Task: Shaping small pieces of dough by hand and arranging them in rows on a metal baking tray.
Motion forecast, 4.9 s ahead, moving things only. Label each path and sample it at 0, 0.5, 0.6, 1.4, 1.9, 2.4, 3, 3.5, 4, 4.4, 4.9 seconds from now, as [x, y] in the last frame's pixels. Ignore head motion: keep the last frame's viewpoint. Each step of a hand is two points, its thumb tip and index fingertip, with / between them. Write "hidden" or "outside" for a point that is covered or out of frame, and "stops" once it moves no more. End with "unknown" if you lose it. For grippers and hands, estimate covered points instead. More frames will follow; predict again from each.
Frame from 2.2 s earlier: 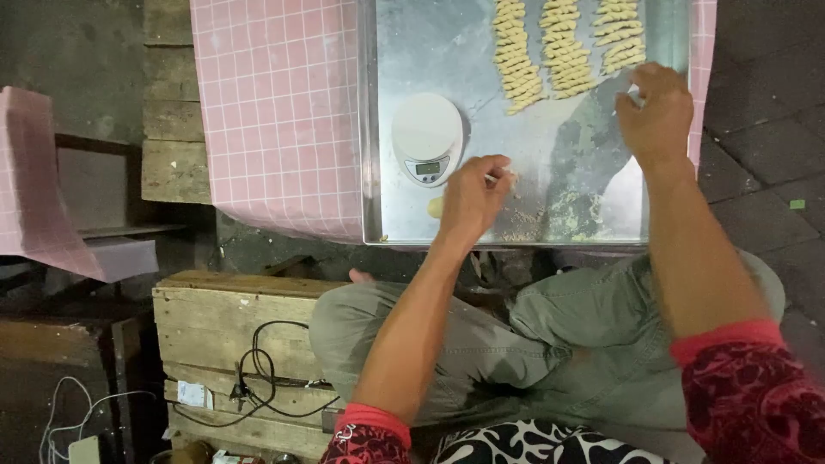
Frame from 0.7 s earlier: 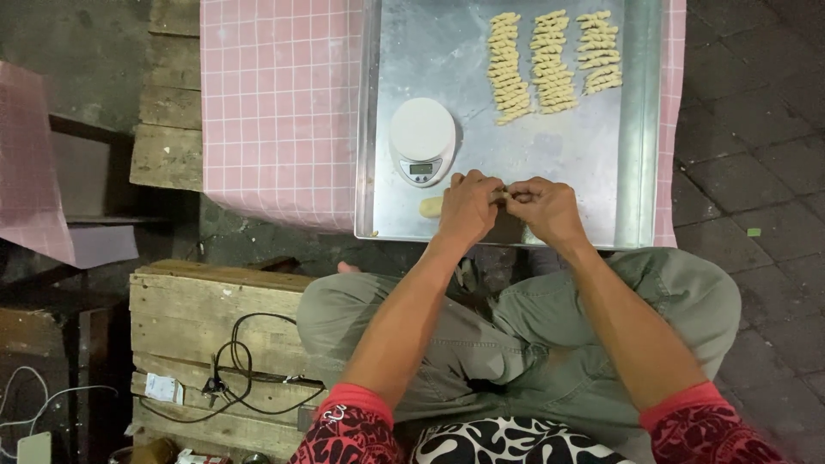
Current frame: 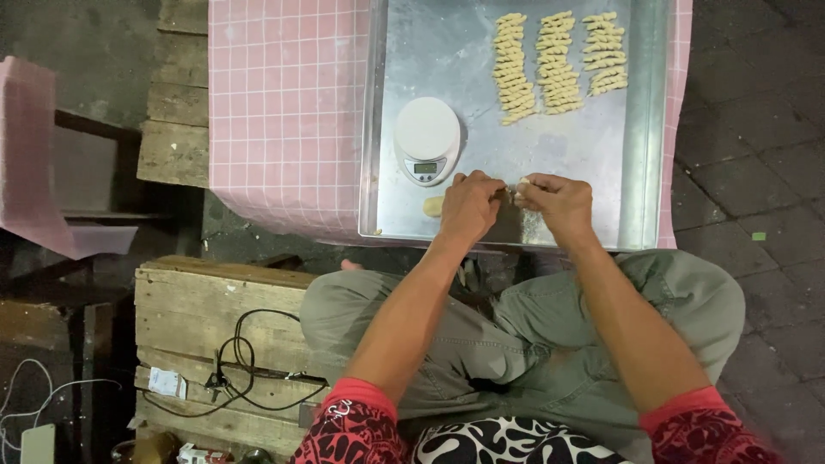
small piece of dough: [522, 184] [512, 184] [499, 175] [449, 138] [488, 155] [529, 174] stops
left hand: [496, 200]/[502, 187] [507, 182]/[507, 175] [490, 177]/[493, 170] [452, 152]/[434, 131] [464, 154]/[465, 150] [522, 173]/[521, 168] [523, 178]/[522, 175] [521, 180]/[521, 178] [522, 177]/[520, 176] [525, 175]/[519, 175] [517, 176]/[516, 173]
right hand: [520, 188]/[528, 181] [516, 191]/[524, 172] [520, 187]/[526, 171] [531, 179]/[533, 174] [523, 184]/[525, 175] [533, 176]/[534, 172] [524, 182]/[533, 169] [521, 186]/[526, 177] [527, 184]/[532, 165] stops

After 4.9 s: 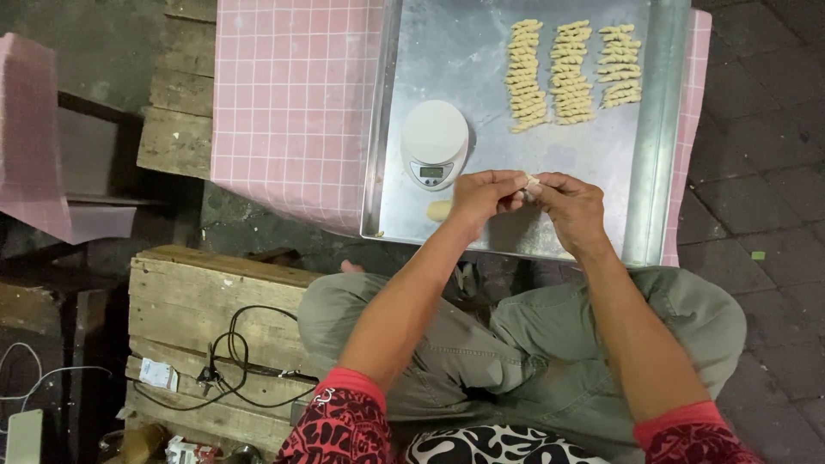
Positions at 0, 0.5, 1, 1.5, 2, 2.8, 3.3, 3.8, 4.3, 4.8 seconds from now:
small piece of dough: [532, 182] [530, 183] [534, 182] [647, 171] [632, 150] [594, 164] [596, 162] [598, 144] [586, 139] [582, 145]
left hand: [520, 183]/[519, 180] [529, 182]/[523, 180] [529, 177]/[525, 180] [497, 194]/[494, 183] [546, 165]/[535, 142] [502, 157]/[499, 144] [513, 189]/[511, 167] [515, 195]/[513, 176] [513, 194]/[513, 185] [514, 199]/[514, 186]
right hand: [529, 186]/[533, 176] [525, 189]/[530, 174] [529, 185]/[536, 165] [639, 176]/[636, 165] [637, 150]/[630, 147] [595, 152]/[586, 157] [605, 156]/[591, 167] [608, 133]/[593, 155] [593, 141]/[590, 132] [595, 142]/[593, 134]

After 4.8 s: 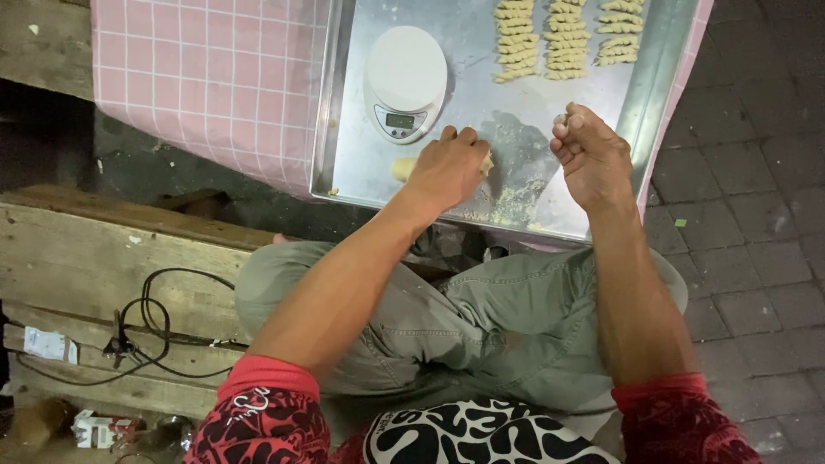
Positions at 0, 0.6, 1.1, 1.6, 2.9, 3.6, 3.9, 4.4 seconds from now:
small piece of dough: [563, 121] [569, 125] [559, 125] [554, 124] [556, 120] [543, 120] stops
left hand: [477, 171]/[478, 155] [475, 173]/[477, 156] [472, 172]/[473, 156] [467, 174]/[472, 153] [474, 176]/[484, 143] [466, 175]/[462, 179] [468, 174]/[462, 181] [467, 175]/[457, 175]
right hand: [575, 118]/[572, 107] [581, 108]/[562, 127] [564, 119]/[560, 121] [560, 124]/[555, 121] [561, 110]/[547, 115] [539, 119]/[536, 111] [549, 110]/[539, 109] [548, 110]/[537, 104]

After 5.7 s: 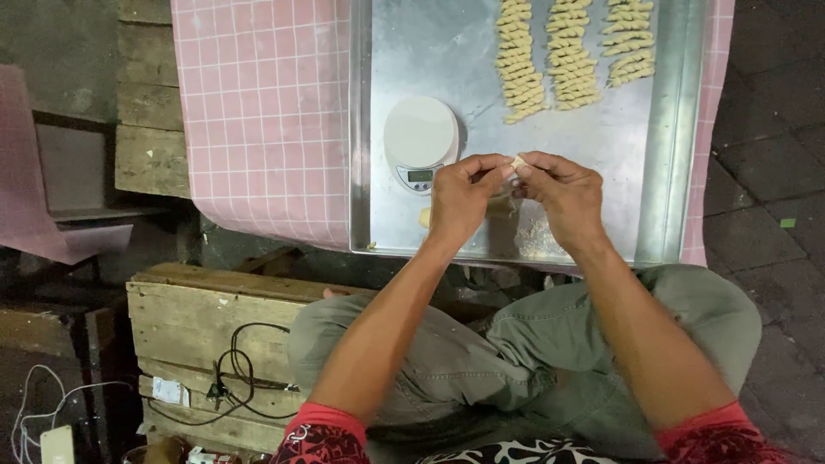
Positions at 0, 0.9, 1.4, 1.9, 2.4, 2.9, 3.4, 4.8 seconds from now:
small piece of dough: [518, 164] [509, 170] [519, 170] [523, 170] [515, 178] [544, 152] [534, 163] [523, 164]
left hand: [507, 171]/[506, 160] [506, 173]/[500, 163] [510, 170]/[516, 175] [511, 168]/[512, 169] [509, 171]/[509, 173] [505, 156]/[506, 162] [523, 179]/[531, 150] [532, 188]/[534, 166]
right hand: [525, 169]/[526, 158] [511, 183]/[518, 161] [521, 177]/[527, 162] [529, 174]/[532, 153] [504, 197]/[506, 158] [543, 156]/[535, 141] [530, 169]/[528, 166] [528, 174]/[528, 154]

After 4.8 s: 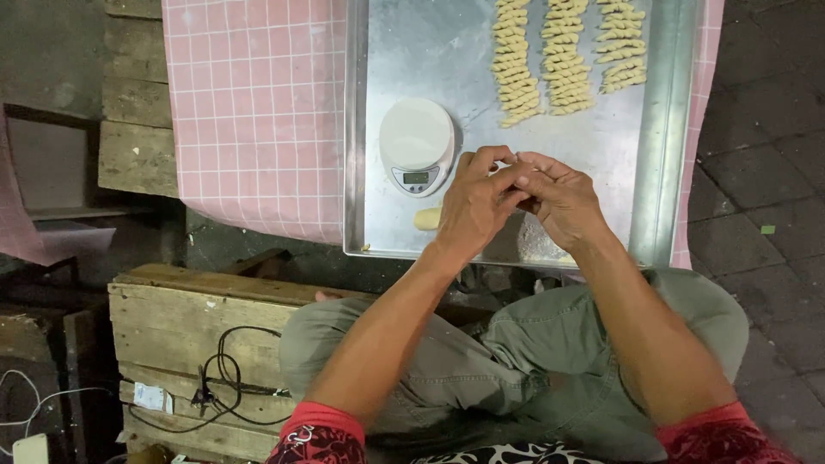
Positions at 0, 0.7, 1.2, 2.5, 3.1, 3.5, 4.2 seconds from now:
left hand: [528, 192]/[530, 170] [523, 178]/[526, 163] [523, 176]/[531, 157] [498, 161]/[517, 135] [498, 159]/[510, 131] [524, 173]/[526, 137] [492, 143]/[488, 123]
right hand: [523, 178]/[522, 158] [532, 164]/[517, 166] [530, 163]/[520, 173] [537, 167]/[530, 156] [534, 157]/[529, 156] [536, 158]/[529, 149] [548, 143]/[539, 142]

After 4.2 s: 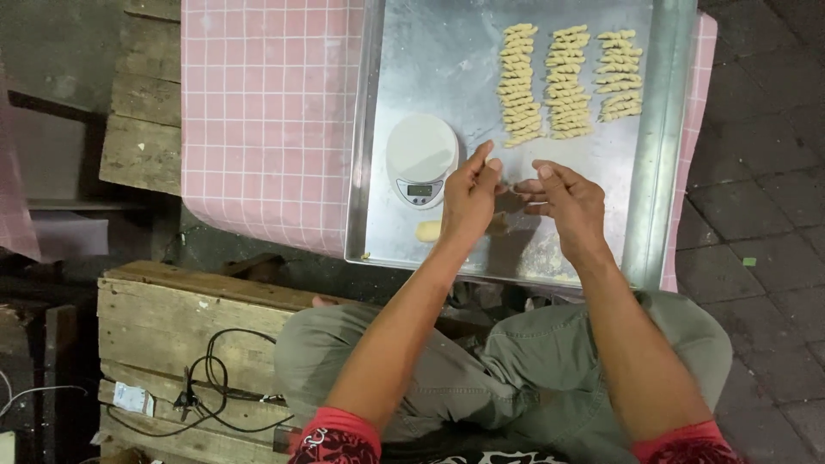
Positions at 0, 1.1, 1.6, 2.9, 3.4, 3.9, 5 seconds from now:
left hand: [495, 162]/[491, 144] [528, 166]/[528, 179] [515, 190]/[512, 202] [529, 182]/[527, 186] [499, 178]/[534, 160] [532, 204]/[558, 171] [499, 177]/[505, 144]
right hand: [547, 166]/[538, 165] [555, 180]/[548, 173] [505, 213]/[511, 175] [509, 195]/[537, 144] [509, 255]/[506, 164] [592, 206]/[616, 129] [560, 160]/[585, 124]

